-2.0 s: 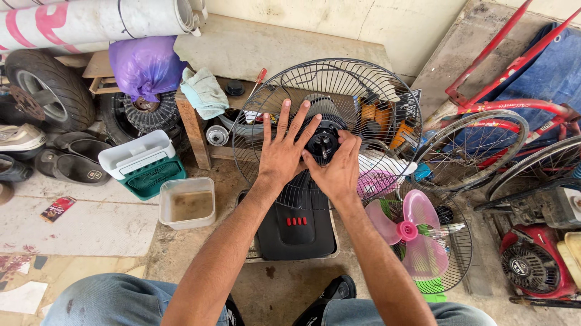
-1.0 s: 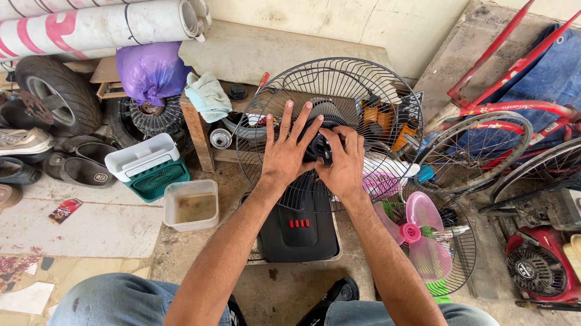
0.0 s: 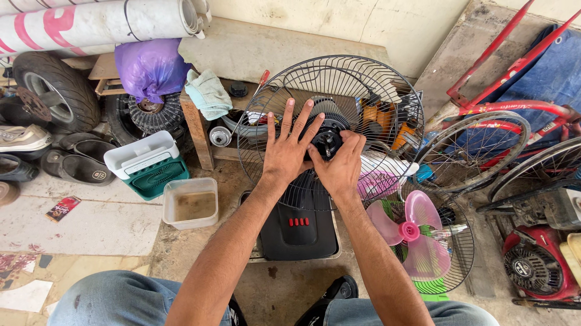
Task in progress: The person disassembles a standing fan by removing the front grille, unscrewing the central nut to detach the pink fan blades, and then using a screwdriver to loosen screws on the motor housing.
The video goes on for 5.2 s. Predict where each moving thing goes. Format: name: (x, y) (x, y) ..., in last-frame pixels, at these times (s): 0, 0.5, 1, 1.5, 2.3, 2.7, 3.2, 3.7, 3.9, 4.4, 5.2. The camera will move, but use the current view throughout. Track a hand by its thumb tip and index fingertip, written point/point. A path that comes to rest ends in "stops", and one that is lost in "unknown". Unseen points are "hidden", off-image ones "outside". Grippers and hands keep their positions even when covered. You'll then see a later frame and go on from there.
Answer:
black plastic ring nut: (327, 143) (329, 142) (325, 144) (328, 143) (327, 143) (322, 146) (339, 155) (357, 169) (356, 168) (361, 167) (355, 172)
black wire rear fan grille: (330, 132) (330, 133) (330, 132) (331, 132) (329, 132) (328, 133) (328, 133) (327, 134) (326, 135) (329, 139) (331, 155)
left hand: (312, 166)/(322, 116) (313, 164)/(323, 115) (317, 163)/(323, 115) (312, 161)/(322, 114) (311, 164)/(321, 114) (319, 165)/(321, 114) (315, 166)/(321, 115) (316, 163)/(321, 117) (315, 165)/(322, 120) (312, 167)/(319, 126) (312, 179)/(322, 144)
right hand: (310, 149)/(344, 132) (313, 155)/(348, 133) (320, 157)/(327, 127) (312, 153)/(346, 131) (308, 148)/(343, 131) (324, 161)/(325, 129) (338, 171)/(349, 141) (378, 166)/(345, 158) (379, 165)/(345, 157) (384, 164)/(349, 156) (374, 166)/(345, 164)

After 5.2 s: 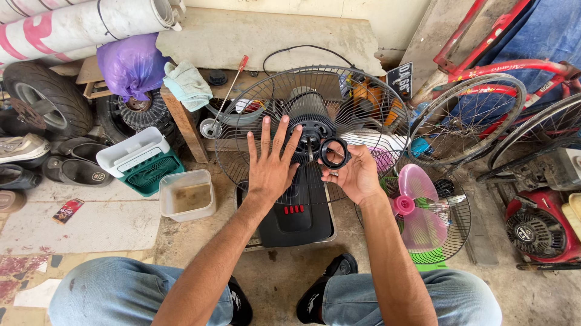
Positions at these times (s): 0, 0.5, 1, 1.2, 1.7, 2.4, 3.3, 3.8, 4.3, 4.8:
black plastic ring nut: (334, 153) (333, 161) (298, 167) (282, 166) (263, 88) (202, 35) (205, 64) (203, 68) (201, 57) (201, 57)
black wire rear fan grille: (311, 138) (315, 147) (314, 147) (301, 145) stops
left hand: (295, 165)/(298, 128) (295, 175)/(294, 139) (280, 178)/(274, 152) (270, 177)/(265, 153) (231, 125)/(212, 133) (177, 46)/(164, 33) (182, 68)/(177, 49) (184, 64)/(177, 45) (196, 43)/(182, 19) (198, 24)/outside
right hand: (352, 145)/(324, 146) (347, 150)/(324, 156) (307, 164)/(289, 156) (288, 169)/(266, 153) (258, 91)/(250, 67) (183, 35)/(187, 10) (197, 67)/(202, 43) (199, 70)/(206, 48) (197, 39)/(195, 9) (209, 22)/outside

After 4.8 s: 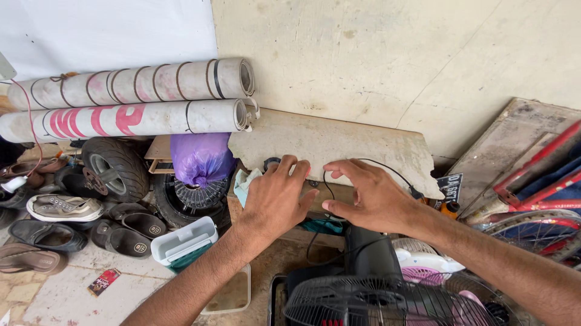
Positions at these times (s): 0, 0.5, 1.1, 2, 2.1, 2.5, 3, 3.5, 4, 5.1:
black wire rear fan grille: (381, 302) (381, 302) (381, 302) (383, 293) (384, 294) (388, 316) (429, 316) (430, 188) (393, 162) (383, 169)
left hand: (309, 196)/(301, 168) (347, 245)/(337, 219) outside (299, 283)/(304, 273) (299, 287)/(303, 277) (299, 307)/(304, 295) (314, 265)/(312, 265) (344, 148)/(349, 145) (330, 131)/(330, 138) (337, 166)/(340, 172)
right hand: (327, 208)/(325, 166) (391, 285)/(390, 228) outside (470, 317)/(467, 305) (474, 320)/(468, 308) outside/(484, 324) outside/(556, 314) (546, 195)/(520, 192) (471, 170)/(458, 171) (450, 188)/(440, 187)

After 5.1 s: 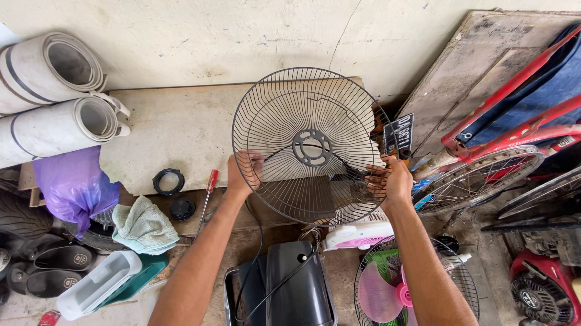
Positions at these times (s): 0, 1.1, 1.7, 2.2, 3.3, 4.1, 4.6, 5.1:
red-handled screwdriver: (206, 199) (206, 199) (206, 199) (206, 199) (203, 202) (169, 301) outside outside
left hand: (256, 152)/(261, 158) (257, 156)/(238, 139) (264, 208)/(247, 196) (226, 269)/(212, 262) (200, 248)/(200, 252) outside outside outside
right hand: (392, 159)/(382, 157) (381, 168)/(395, 160) (328, 223)/(336, 210) (308, 298)/(315, 279) outside outside outside outside

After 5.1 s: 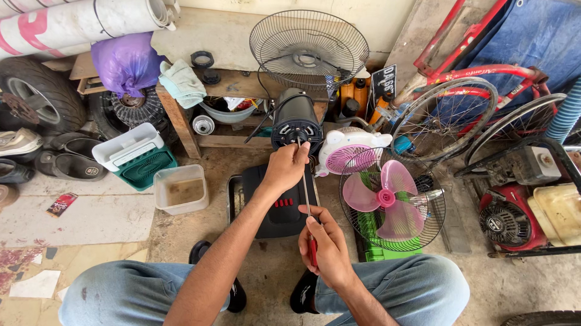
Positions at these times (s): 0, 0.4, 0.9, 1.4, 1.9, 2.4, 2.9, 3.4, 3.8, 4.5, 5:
red-handled screwdriver: (309, 213) (309, 197) (311, 184) (313, 181) (319, 157) (320, 151) (321, 149) (313, 146) (322, 136) (320, 134) (315, 138)
left hand: (307, 146)/(302, 164) (306, 140)/(303, 157) (308, 131)/(303, 150) (306, 125)/(304, 149) (302, 117)/(302, 139) (304, 154)/(294, 104) (302, 138)/(295, 93) (301, 130)/(296, 91) stops
right hand: (312, 219)/(299, 210) (313, 201)/(300, 194) (317, 189)/(303, 181) (319, 181)/(302, 177) (320, 174)/(330, 153) (321, 163)/(328, 158) (323, 160)/(329, 154) (312, 162)/(316, 154) (329, 140)/(340, 146) (332, 149)/(343, 154) (312, 150)/(332, 156)

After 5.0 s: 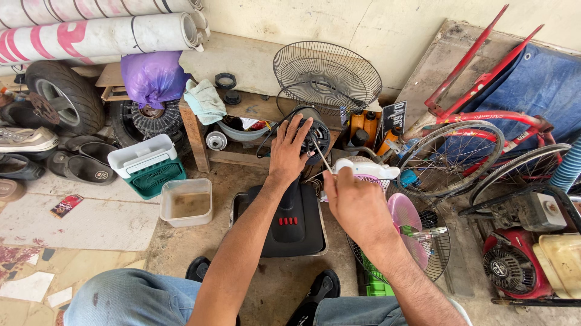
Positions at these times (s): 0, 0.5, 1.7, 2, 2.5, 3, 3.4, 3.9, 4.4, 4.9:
red-handled screwdriver: (328, 166) (318, 167) (331, 164) (328, 165) (328, 162) (328, 165) (326, 165) (318, 159) (334, 161) (316, 161)
right hand: (325, 177)/(344, 185) (329, 196)/(326, 185) (335, 177)/(349, 178) (339, 191)/(331, 179) (337, 186)/(337, 178) (332, 180)/(343, 183) (329, 185)/(340, 179) (319, 177)/(319, 168) (323, 166)/(340, 157) (309, 176)/(324, 171)

